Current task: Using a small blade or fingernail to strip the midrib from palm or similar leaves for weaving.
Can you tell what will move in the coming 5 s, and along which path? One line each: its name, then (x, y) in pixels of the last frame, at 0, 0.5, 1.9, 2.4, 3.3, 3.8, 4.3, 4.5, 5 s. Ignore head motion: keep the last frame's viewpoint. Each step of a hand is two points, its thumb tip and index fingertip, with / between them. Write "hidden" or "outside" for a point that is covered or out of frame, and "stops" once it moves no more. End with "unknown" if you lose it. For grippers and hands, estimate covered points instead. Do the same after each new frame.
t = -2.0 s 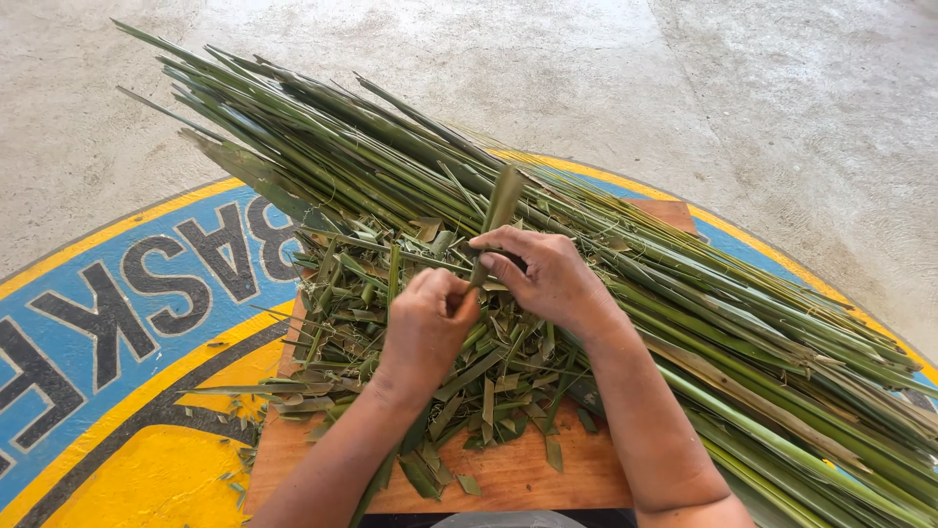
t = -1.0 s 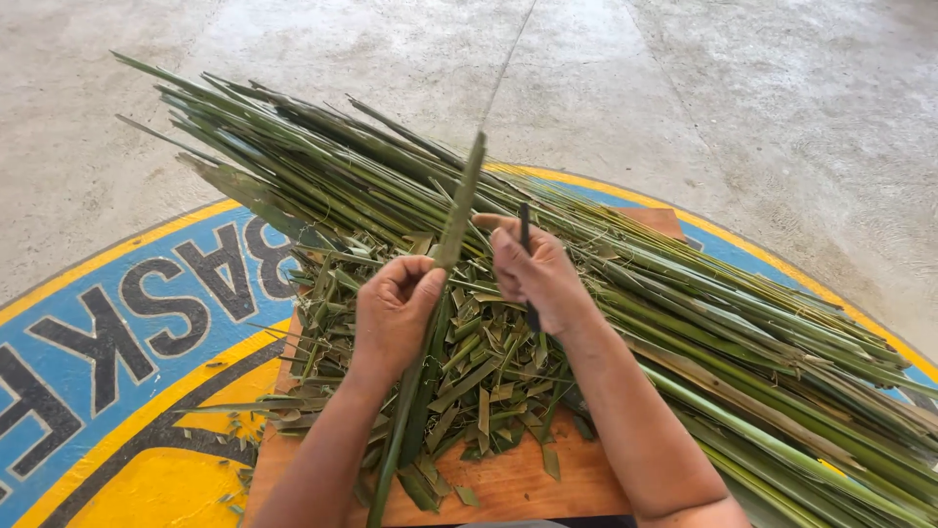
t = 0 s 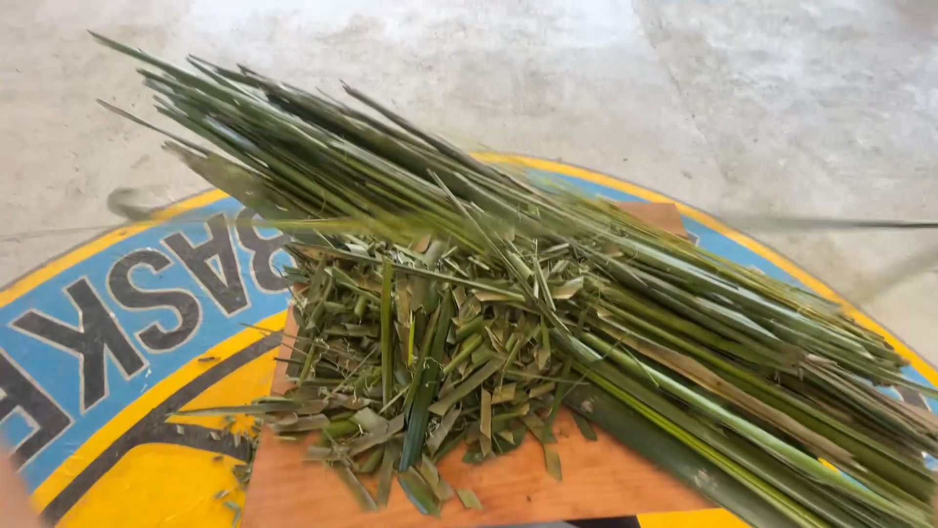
small dark knife: hidden hidden (476, 227) (530, 125) (642, 162) (618, 470) (640, 367) (651, 318) (650, 245)
palm leaf with long thin midrib: hidden hidden (435, 58) (453, 61) (437, 109) (430, 129) (381, 113) (377, 123) (478, 218)
long green leaf strip: (791, 223) (631, 276) (614, 468) (614, 468) (614, 468) (636, 514) (553, 425) (607, 341) (619, 204)
long green leaf strip: hidden hidden hidden (489, 233) (592, 179) hidden hidden hidden hidden
left hand: (227, 103)/(232, 115) (171, 157)/(185, 168) outside outside/(444, 49) unknown
right hand: (933, 215)/outside outside (434, 222)/(422, 205) (470, 100)/(443, 105) (640, 134)/(623, 148) (642, 493)/(626, 455) (622, 430)/(646, 430) (600, 333)/(623, 351) (601, 239)/(596, 255)

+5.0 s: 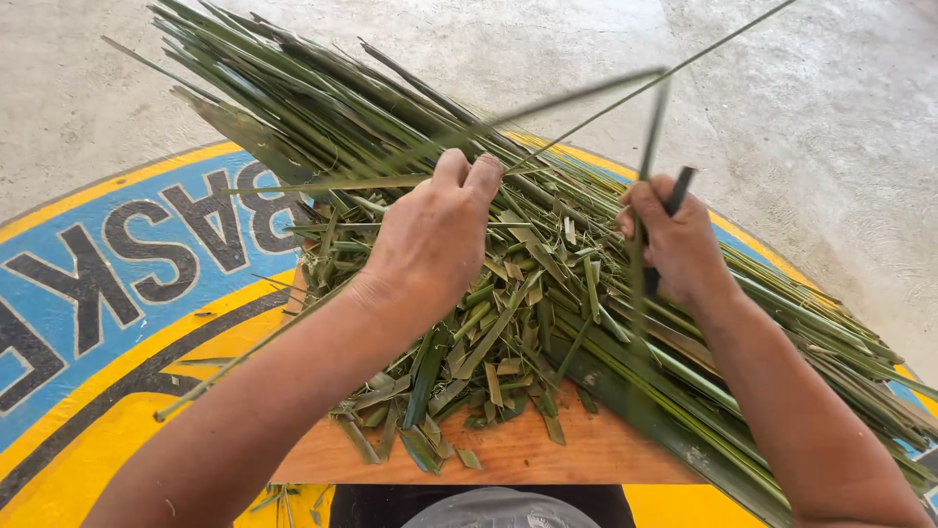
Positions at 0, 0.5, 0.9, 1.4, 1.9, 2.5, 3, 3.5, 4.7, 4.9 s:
small dark knife: (668, 217) (635, 208) (549, 202) (534, 214) (483, 245) (621, 164) (610, 184) (586, 220) (503, 227) (522, 228)
palm leaf with long thin midrib: (498, 176) (497, 202) (500, 200) (479, 212) (474, 211) (554, 234) (550, 238) (531, 246) (502, 245) (501, 237)
long green leaf strip: (645, 169) (542, 298) stops
left hand: (469, 211)/(478, 182) (502, 221)/(507, 230) (499, 221)/(502, 223) (469, 228)/(475, 233) (458, 243)/(460, 252) (500, 298)/(503, 305) (492, 299)/(496, 304) (486, 294)/(490, 299) (481, 274)/(491, 291) (471, 267)/(481, 285)
right hand: (618, 208)/(611, 225) (599, 196)/(589, 197) (510, 195)/(505, 195) (531, 198)/(513, 178) (488, 242)/(468, 222) (616, 174)/(599, 156) (607, 181)/(588, 172) (592, 192)/(574, 187) (521, 230)/(505, 238) (527, 221)/(505, 220)

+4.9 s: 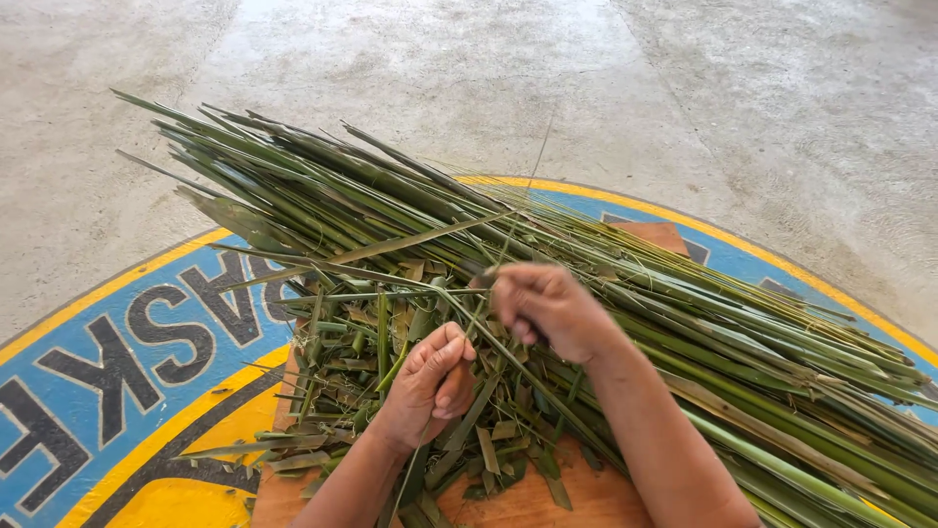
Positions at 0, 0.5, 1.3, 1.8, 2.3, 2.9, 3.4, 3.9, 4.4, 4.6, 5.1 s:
small dark knife: (501, 293) (476, 303) (555, 258) (530, 293) (474, 316) (471, 313) (464, 310) (481, 305) (629, 215) (490, 287) (606, 223)
palm leaf with long thin midrib: (481, 305) (476, 316) (505, 328) (493, 314) (478, 290) (473, 291) (470, 285) (477, 287) (513, 303) (476, 315) (506, 312)
left hand: (454, 340)/(465, 357) (459, 343)/(468, 357) (482, 360)/(494, 373) (467, 349)/(478, 363) (449, 337)/(463, 356) (447, 340)/(454, 353) (446, 330)/(459, 348) (458, 335)/(469, 358) (472, 349)/(479, 375) (464, 340)/(471, 363) (471, 349)/(481, 376)
right hand: (505, 286)/(485, 287) (499, 294)/(488, 298) (550, 265)/(539, 267) (531, 271)/(519, 276) (481, 312)/(468, 321) (485, 299)/(468, 303) (476, 296)/(472, 311) (492, 291)/(481, 300) (627, 199)/(608, 196) (498, 281)/(489, 288) (609, 211)/(589, 205)

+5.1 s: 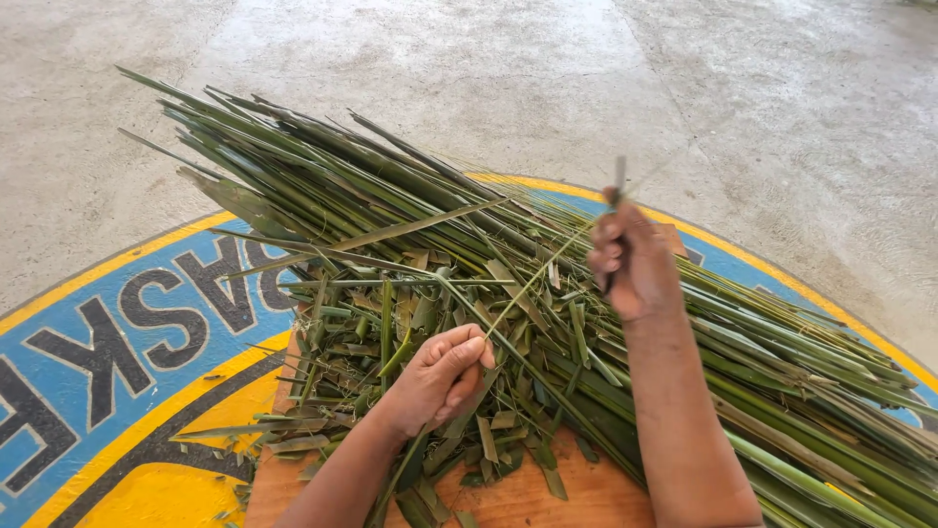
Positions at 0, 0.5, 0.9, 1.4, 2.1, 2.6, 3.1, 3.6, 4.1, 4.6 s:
small dark knife: (614, 220) (525, 269) (581, 223) (577, 231) (496, 283) (602, 227) (592, 229) (489, 298) (500, 280) (685, 210)
palm leaf with long thin midrib: (513, 304) (487, 298) (506, 289) (511, 288) (492, 276) (544, 270) (538, 271) (510, 252) (514, 258) (558, 262)
left hand: (477, 339)/(486, 366) (458, 326)/(462, 343) (466, 333)/(469, 352) (471, 329)/(474, 351) (460, 323)/(468, 342) (481, 339)/(484, 361) (475, 335)/(481, 357) (462, 325)/(470, 344) (469, 330)/(473, 347) (469, 332)/(472, 355)
right hand: (618, 208)/(598, 202) (532, 248)/(515, 248) (590, 216)/(570, 211) (577, 220)/(557, 219) (502, 275)/(485, 277) (592, 219)/(576, 215) (586, 229)/(569, 226) (500, 294)/(478, 296) (518, 278)/(500, 280) (700, 193)/(687, 185)

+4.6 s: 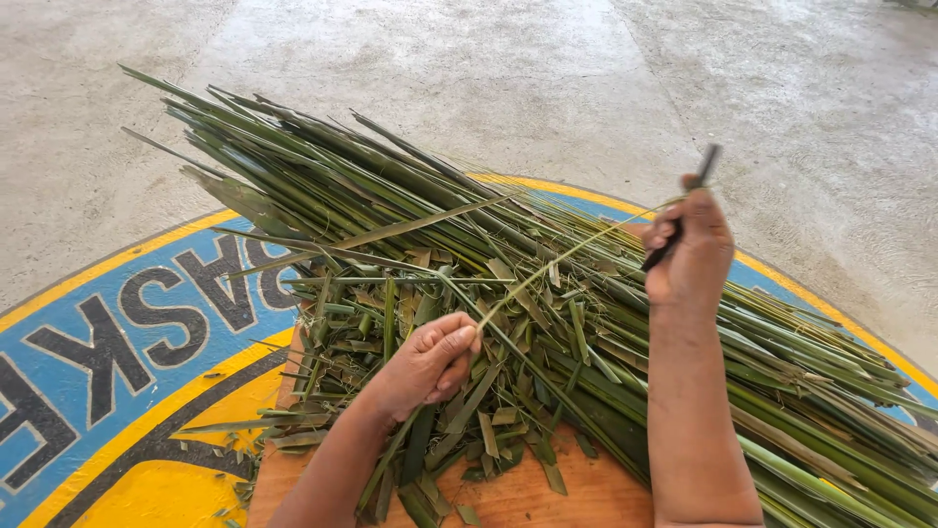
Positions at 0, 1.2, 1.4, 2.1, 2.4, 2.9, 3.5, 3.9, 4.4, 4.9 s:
small dark knife: (683, 210) (463, 301) (526, 265) (570, 236) (468, 305) (553, 256) (535, 264) (479, 288) (494, 277) (540, 261)
palm leaf with long thin midrib: (557, 261) (494, 232) (525, 236) (551, 243) (493, 237) (530, 246) (532, 233) (512, 211) (535, 211) (543, 211)
left hand: (469, 330)/(472, 353) (459, 316)/(471, 320) (474, 332)/(473, 348) (472, 334)/(475, 359) (453, 317)/(459, 336) (466, 322)/(472, 345) (475, 322)/(486, 344) (469, 317)/(477, 328) (475, 324)/(475, 319) (483, 330)/(485, 334)
right hand: (698, 193)/(685, 185) (476, 304)/(453, 293) (536, 260)/(513, 252) (561, 232)/(544, 227) (482, 299)/(464, 301) (553, 238)/(537, 227) (537, 252)/(516, 235) (488, 293)/(472, 297) (504, 280)/(480, 266) (533, 261)/(509, 249)

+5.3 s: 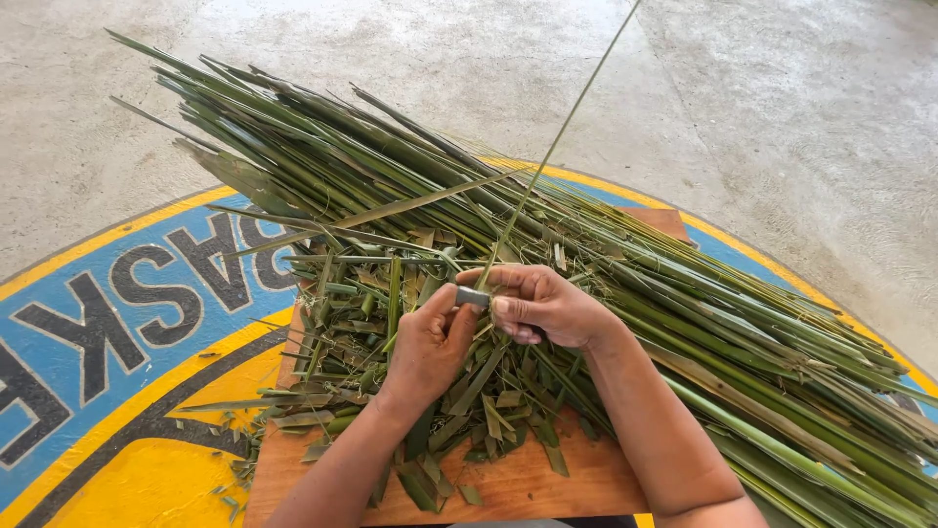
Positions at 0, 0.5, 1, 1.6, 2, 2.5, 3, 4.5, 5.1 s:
small dark knife: (484, 301) (487, 301) (561, 236) (493, 267) (495, 275) (499, 287) (571, 243) (635, 194) (459, 261)
palm leaf with long thin midrib: (538, 173) (546, 184) (572, 178) (543, 163) (563, 172) (590, 164) (567, 160) (547, 161) (517, 145)
left hand: (478, 307)/(485, 298) (478, 313)/(496, 294) (493, 319)/(498, 329) (465, 297)/(471, 321) (473, 304)/(478, 327) (483, 314)/(482, 334) (463, 302)/(464, 317) (453, 292)/(454, 316) (442, 283)/(448, 304)
right hand: (496, 299)/(463, 277) (500, 303)/(470, 286) (559, 237)/(532, 215) (509, 268)/(482, 258) (516, 265)/(491, 258) (519, 288)/(489, 282) (575, 241)/(543, 201) (639, 194)/(619, 168) (472, 279)/(463, 255)

